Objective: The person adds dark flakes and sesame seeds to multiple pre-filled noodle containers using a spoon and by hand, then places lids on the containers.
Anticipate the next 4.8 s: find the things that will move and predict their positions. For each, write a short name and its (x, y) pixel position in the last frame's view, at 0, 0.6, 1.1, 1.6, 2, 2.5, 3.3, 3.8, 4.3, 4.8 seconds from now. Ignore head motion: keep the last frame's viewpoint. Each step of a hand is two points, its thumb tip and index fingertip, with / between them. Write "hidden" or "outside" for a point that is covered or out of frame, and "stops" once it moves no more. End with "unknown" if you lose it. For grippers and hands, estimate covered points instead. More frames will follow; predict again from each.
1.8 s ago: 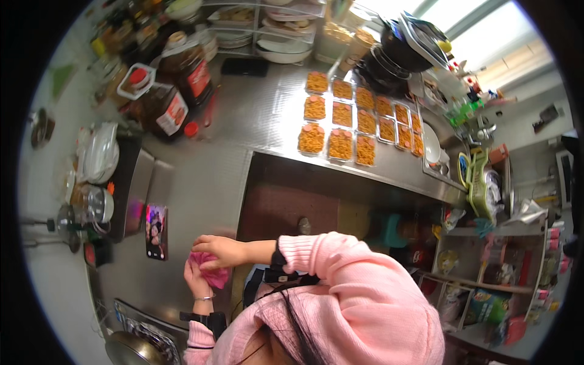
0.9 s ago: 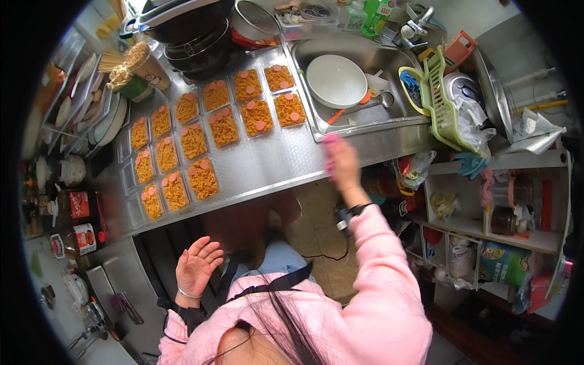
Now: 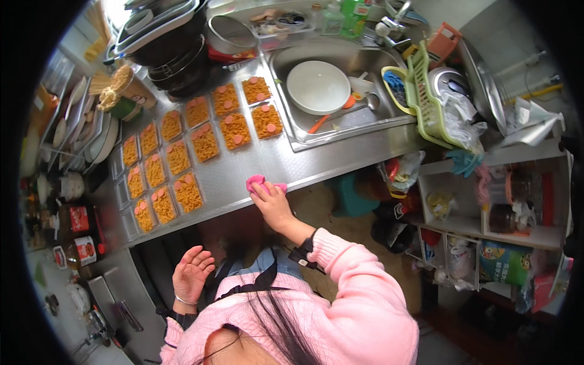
pink cloth: (262, 185) (393, 132) (386, 138) (376, 146) (364, 156) (364, 156) (364, 156) (364, 156) hidden hidden
glass jar of sesame seeds: hidden hidden (51, 264) (51, 264) (56, 252) (52, 256) (73, 233) (92, 189) (95, 198) (95, 198)
red bottle cap: (101, 248) (101, 248) (101, 248) (101, 248) (101, 248) (101, 248) (101, 248) (101, 248) (111, 272) (123, 294)
left hand: (182, 259)/(199, 246) (177, 266)/(186, 256) (122, 272)/(126, 264) (68, 286)/(67, 280) (55, 245)/(55, 259) (52, 247)/(51, 263) (71, 231)/(59, 229) (101, 188)/(80, 191) (118, 246)/(115, 241) (132, 293)/(123, 290)
right hand: (260, 200)/(255, 192) (392, 131)/(393, 127) (346, 97)/(356, 92) (170, 141)/(161, 128) (138, 193)/(126, 184) (160, 210)/(149, 202) (138, 223)/(131, 220) (156, 226)/(151, 224) (142, 232)/(138, 232) (133, 246)/(127, 246)

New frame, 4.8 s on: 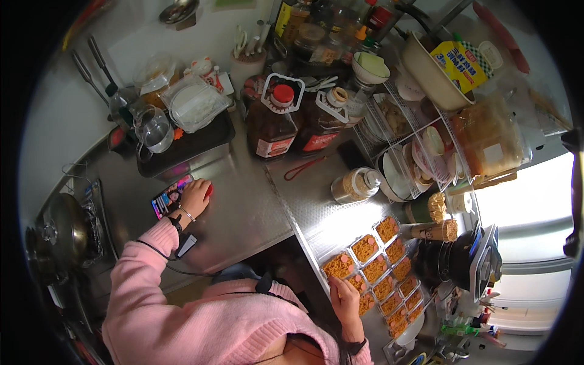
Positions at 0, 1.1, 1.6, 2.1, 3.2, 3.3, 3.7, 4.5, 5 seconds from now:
red bottle cap: (210, 190) (346, 98) (349, 99) (349, 101) (340, 94) stops
empty clear plastic clamshell box: (195, 102) (194, 98) (188, 82) (102, 168) (121, 168) stops
clear jar of yellow food: (156, 84) (156, 84) (156, 84) (156, 84) (160, 85) (155, 71) (195, 71) (258, 200) (258, 200)
clear glass pitcher: (153, 129) (153, 129) (153, 129) (153, 129) (155, 131) (153, 131) (142, 123) stops
smartphone with lit screen: (170, 198) (170, 198) (170, 198) (170, 198) (170, 198) (170, 198) (170, 198) (181, 198) (161, 222)
clear jar of dark flakes: hidden (252, 86) (252, 86) (252, 86) (252, 86) (252, 86) (252, 86) (252, 86) (260, 96)
round lid with red label: hidden (250, 82) (250, 82) (250, 82) (250, 82) (250, 82) (250, 82) (250, 82) (264, 91)
left hand: (208, 196)/(210, 181) (211, 144)/(209, 126) (189, 117)/(189, 110) (111, 184)/(108, 179) (141, 150)/(142, 149) (140, 149)/(141, 149) (126, 151)/(121, 144) (177, 225)/(161, 193) (159, 244)/(141, 222)
right hand: (332, 285)/(331, 278) (344, 106)/(353, 91) (341, 102)/(358, 101) (338, 94)/(353, 100) (168, 94)/(171, 83) (164, 84)/(167, 73) (227, 99)/(235, 81) (271, 128)/(271, 120) (252, 107)/(272, 92)

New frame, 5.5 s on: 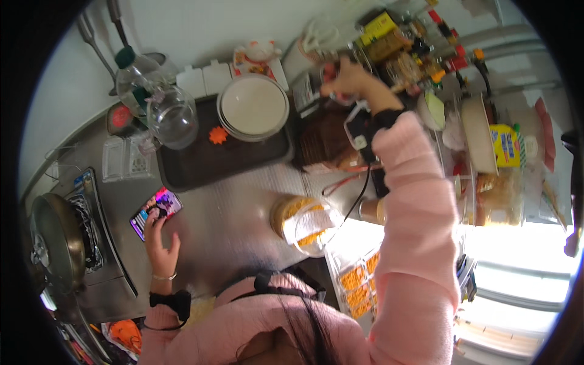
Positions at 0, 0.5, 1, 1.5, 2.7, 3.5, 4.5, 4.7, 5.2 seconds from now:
clear jar of yellow food: (305, 224) (306, 220) (234, 211) (242, 218) stops
clear jar of dark flakes: (327, 80) (438, 186) (340, 281) (330, 292) (354, 347) (361, 347) (376, 331) (375, 325) (373, 330)
round lid with red label: (336, 75) (479, 190) (353, 282) (359, 304) (357, 326) (361, 330) stops
white spoon: hidden hidden hidden hidden (357, 346) (361, 353) (385, 340) (398, 339) (399, 310)
left hand: (172, 234)/(163, 218) (291, 250)/(297, 232) (219, 244)/(219, 219) (308, 287)/(310, 249) (376, 338)/(366, 329) (380, 336)/(369, 329) (391, 315)/(384, 310) (385, 313)/(379, 310) (386, 317)/(380, 314)
right hand: (326, 92)/(344, 65) (450, 219)/(488, 144) (340, 302)/(366, 256) (337, 326)/(375, 280) (344, 329)/(364, 320) outside/(379, 364) (403, 349)/(400, 347) (410, 351)/(408, 348) (401, 322)/(401, 319)

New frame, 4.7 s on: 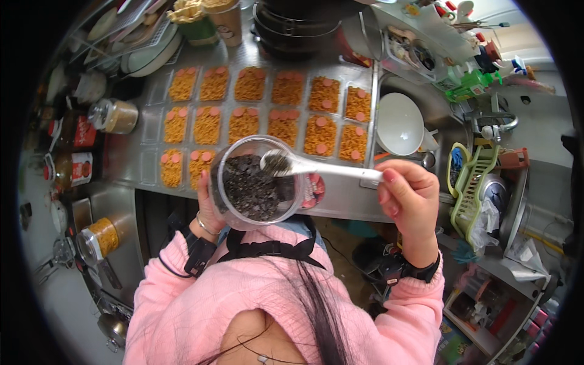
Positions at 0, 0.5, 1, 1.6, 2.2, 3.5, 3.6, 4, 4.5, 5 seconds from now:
clear jar of dark flakes: (256, 182) (261, 193) (271, 185) (276, 188) (283, 175) (287, 169) (289, 177) (294, 188) (291, 167) (273, 173)
white spoon: (319, 168) (350, 99) (353, 92) (289, 195) (332, 167) (368, 139) (340, 166) (306, 187) (353, 161) (373, 149)
left hand: (195, 171)/(241, 155) (203, 174)/(250, 159) (214, 167)/(257, 155) (212, 162)/(258, 142) (223, 163)/(266, 150) (231, 156)/(266, 149) (234, 154)/(268, 147) (240, 163)/(279, 142) (238, 151)/(276, 144) (227, 160)/(255, 152)
right hand: (388, 171)/(376, 167) (374, 111)/(370, 107) (377, 112)/(376, 105) (329, 198)/(326, 187) (386, 161)/(379, 158) (417, 150)/(410, 145) (394, 172)/(389, 163) (346, 187)/(344, 178) (401, 165)/(394, 160) (393, 166)/(394, 160)

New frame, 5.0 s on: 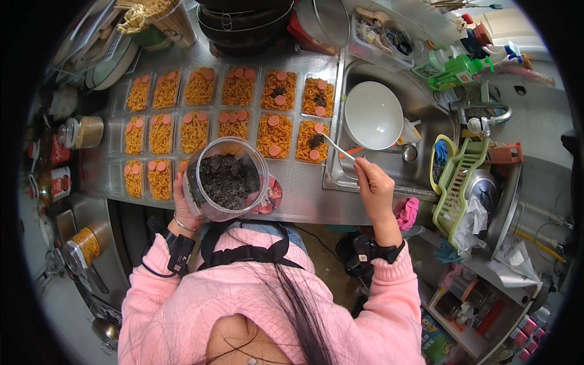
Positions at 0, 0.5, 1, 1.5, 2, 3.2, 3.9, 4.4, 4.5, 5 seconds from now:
clear jar of dark flakes: (225, 180) (236, 195) (232, 193) (215, 189) (216, 192) (195, 199) (200, 198) (190, 206) (190, 205) (191, 187)
white spoon: (336, 148) (264, 198) (249, 191) (304, 141) (290, 142) (249, 140) (249, 130) (185, 207) (186, 207) (214, 167)
left hand: (175, 171)/(208, 158) (176, 175)/(224, 152) (170, 174)/(222, 151) (164, 184)/(202, 163) (161, 187)/(200, 167) (149, 198)/(180, 183) (148, 198)/(180, 182) (132, 196)/(180, 156) (132, 196)/(178, 157) (142, 184)/(177, 163)
right hand: (357, 167)/(358, 160) (316, 213)/(314, 201) (290, 190)/(284, 183) (342, 153)/(338, 147) (331, 169)/(331, 155) (288, 143)/(284, 138) (279, 145)/(276, 134) (212, 213)/(205, 205) (213, 209)/(211, 201) (259, 150)/(253, 149)

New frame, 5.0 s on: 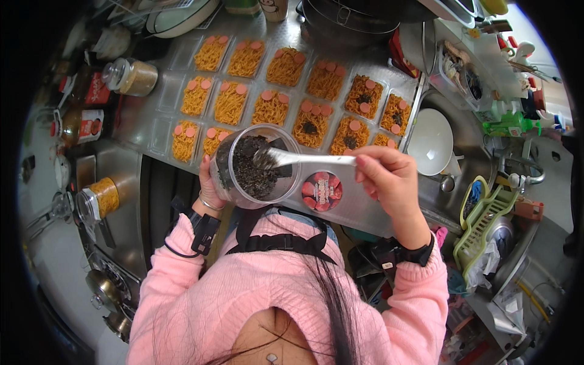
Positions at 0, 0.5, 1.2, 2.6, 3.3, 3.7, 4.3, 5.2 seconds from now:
clear jar of dark flakes: (255, 167) (245, 176) (253, 187) (180, 154) (175, 188) (190, 166) (192, 160) (192, 159)
white spoon: (306, 159) (347, 88) (269, 183) (269, 177) (164, 195) (197, 176) (276, 124) (194, 162)
left hand: (201, 151)/(242, 138) (192, 165)/(226, 151) (187, 172)/(241, 134) (137, 145)/(169, 136) (126, 161)/(187, 132) (141, 143)/(190, 130) (149, 144)/(179, 140) (144, 137)/(196, 117)
right hand: (359, 158)/(351, 154) (367, 108)/(369, 99) (308, 205)/(305, 193) (287, 201)/(286, 192) (184, 208)/(182, 200) (235, 185)/(233, 177) (294, 152)/(291, 142) (225, 162)/(223, 158)

